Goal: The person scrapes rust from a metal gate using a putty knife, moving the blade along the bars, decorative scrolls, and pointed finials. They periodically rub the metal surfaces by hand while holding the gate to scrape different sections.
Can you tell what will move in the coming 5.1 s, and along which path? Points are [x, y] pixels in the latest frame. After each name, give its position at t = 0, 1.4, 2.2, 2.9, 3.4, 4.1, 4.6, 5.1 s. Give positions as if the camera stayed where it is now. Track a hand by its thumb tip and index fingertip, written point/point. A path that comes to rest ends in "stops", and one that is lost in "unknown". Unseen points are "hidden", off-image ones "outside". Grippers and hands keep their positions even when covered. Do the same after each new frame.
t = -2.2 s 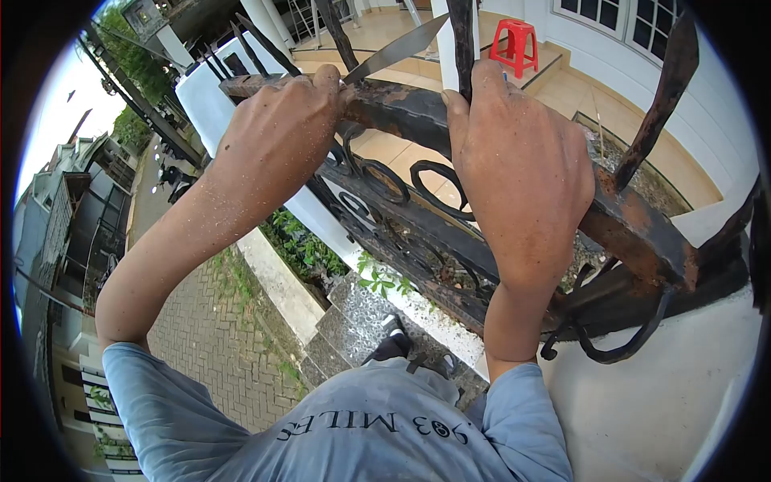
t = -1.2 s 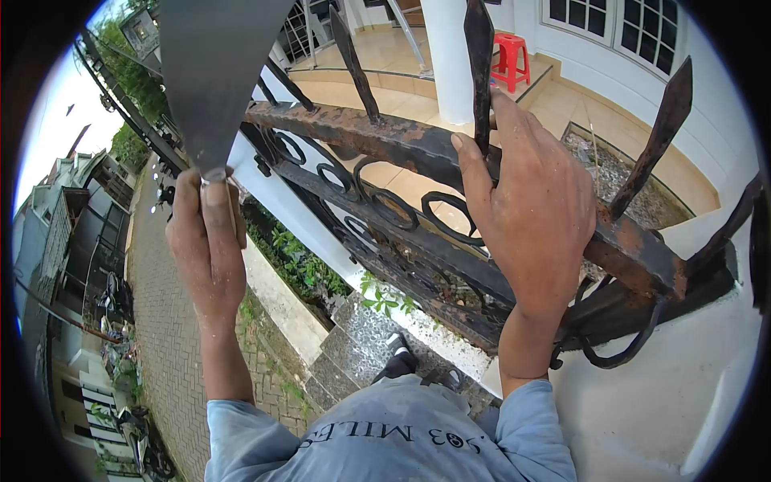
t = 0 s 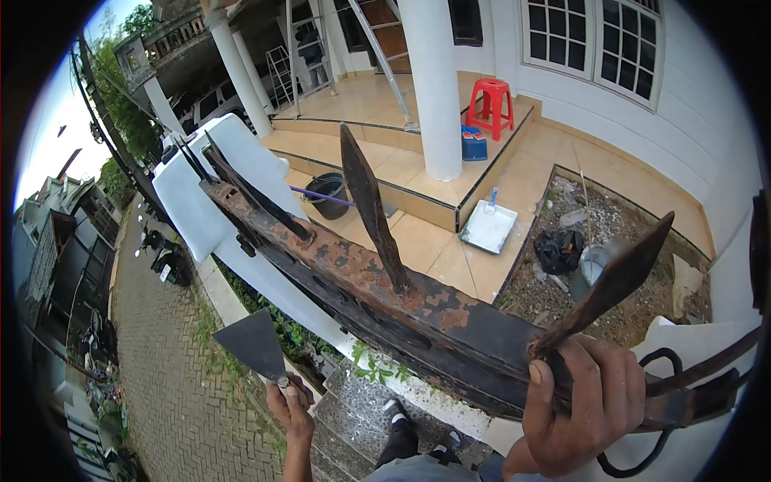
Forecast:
metal putty knife: [263, 357] [702, 300] [679, 292] [607, 324] [630, 324] [686, 291] [705, 277] [646, 300]
left hand: [287, 386]/[288, 373] [589, 445]/[653, 353] [577, 420]/[601, 354] [495, 419]/[527, 368] [521, 425]/[558, 370] [580, 424]/[616, 351] [596, 423]/[632, 335] [543, 413]/[571, 340]
right hand: [533, 356]/[563, 340] [639, 383]/[644, 372] [648, 385]/[644, 384] [642, 391]/[645, 378] [644, 388]/[643, 385] [647, 388]/[645, 384] stops

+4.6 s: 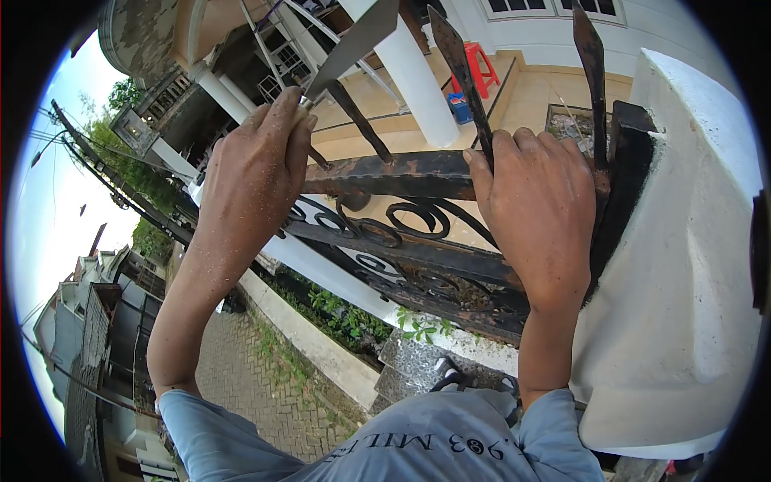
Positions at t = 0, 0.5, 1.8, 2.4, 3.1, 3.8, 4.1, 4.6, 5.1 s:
metal putty knife: [336, 63] [361, 89] [395, 129] [367, 97] [397, 117] [403, 133] [395, 125] [380, 112] [376, 89]
left hand: [311, 125]/[302, 97] [321, 146]/[318, 116] [350, 181]/[349, 154] [334, 156]/[326, 128] [359, 157]/[344, 149] [359, 176]/[342, 167] [359, 174]/[338, 171] [353, 162]/[340, 144] [349, 139]/[333, 131]

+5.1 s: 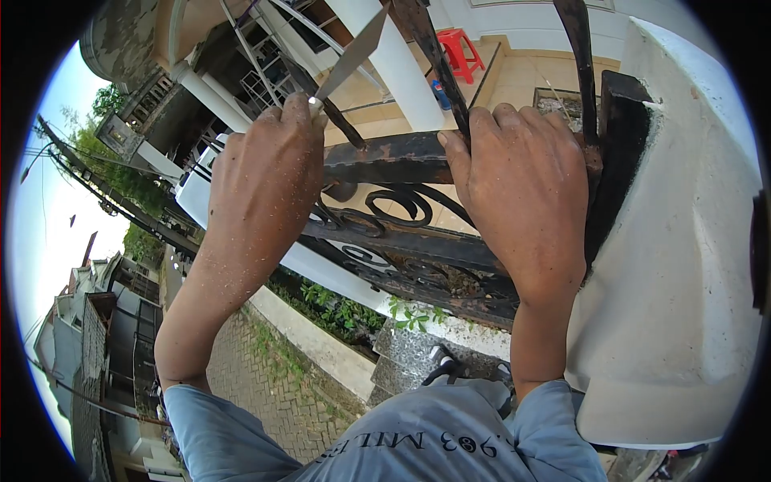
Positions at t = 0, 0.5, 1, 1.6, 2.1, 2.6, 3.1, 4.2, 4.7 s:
metal putty knife: [341, 71] [334, 66] [351, 86] [322, 64] [341, 78] [341, 86] [331, 94] [333, 104] [357, 117]
left hand: [314, 125]/[299, 118] [303, 132]/[288, 117] [311, 146]/[296, 133] [296, 120]/[275, 111] [301, 132]/[282, 112] [299, 146]/[287, 118] [291, 148]/[287, 115] [298, 167]/[294, 135] [316, 173]/[312, 143]

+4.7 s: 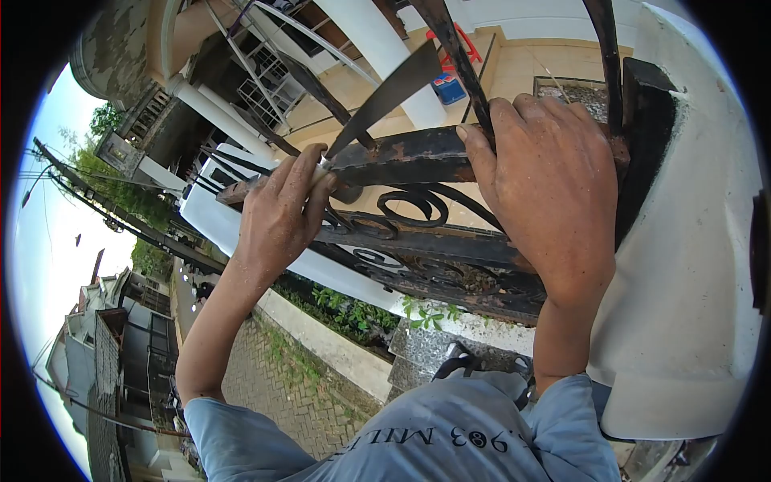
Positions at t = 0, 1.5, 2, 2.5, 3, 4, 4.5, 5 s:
metal putty knife: [365, 116] [378, 96] [392, 114] [363, 120] [308, 250] [338, 274] [401, 250] [385, 243]
left hand: [325, 178]/[319, 146] [343, 153]/[324, 148] [355, 161]/[335, 151] [332, 179]/[318, 157] [324, 274]/[330, 264] [343, 308]/[339, 297] [337, 264]/[324, 254] [250, 173]/[232, 160]
right hand: [472, 133]/[507, 126] [475, 131]/[507, 127] [473, 132]/[505, 126] [475, 135]/[506, 125] [329, 160]/[335, 78] [360, 304]/[364, 278] [362, 283]/[363, 273] [367, 270]/[382, 262]

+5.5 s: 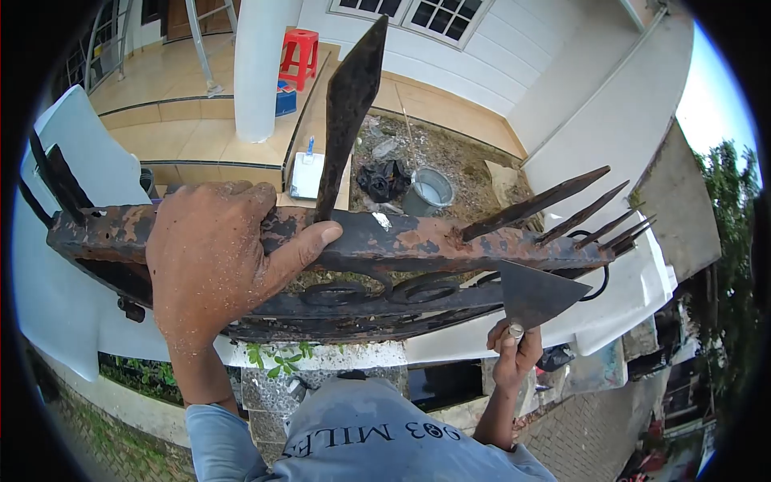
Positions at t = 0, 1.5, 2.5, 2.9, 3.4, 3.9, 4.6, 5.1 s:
metal putty knife: [529, 307] [618, 262] [492, 211] [482, 204] [541, 176] [539, 178] [498, 202] [492, 193]
left hand: [311, 236]/[248, 233] [317, 267]/[292, 206] [217, 264]/[189, 207] [220, 271]/[195, 208] [219, 271]/[196, 195] [220, 271]/[198, 197] [275, 283]/[296, 232] [273, 286]/[294, 232]
right hand: [506, 332]/[505, 318] [574, 337]/[636, 258] [505, 271]/[532, 301] [506, 260]/[533, 292] [537, 249]/[562, 285] [532, 251]/[555, 284] [499, 263]/[525, 293] [498, 255]/[527, 286]

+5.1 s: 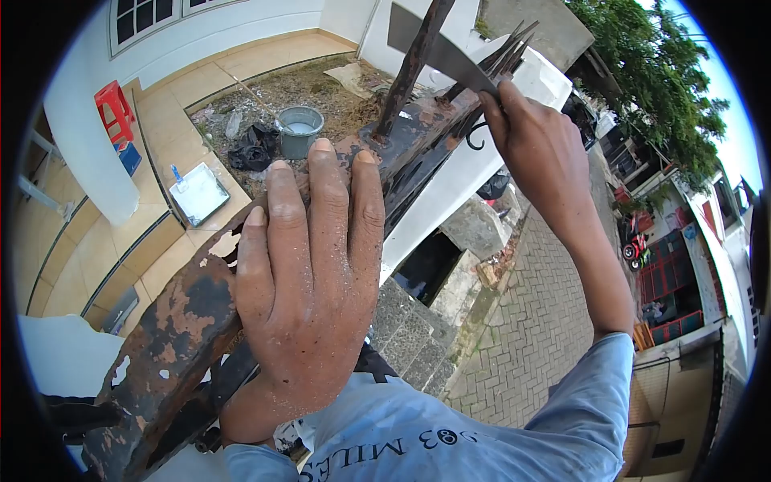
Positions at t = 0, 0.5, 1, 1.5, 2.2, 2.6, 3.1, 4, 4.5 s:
metal putty knife: [453, 61] [499, 30] [456, 61] [451, 79] [523, 67] [487, 65] [552, 54] [504, 55] [454, 64]
right hand: [486, 97]/[510, 108] [514, 65]/[536, 78] [484, 102]/[506, 112] [478, 115]/[498, 121] [531, 92]/[545, 101] [509, 101]/[527, 104] [538, 68]/[552, 79] [507, 80]/[529, 87] [488, 102]/[500, 95]

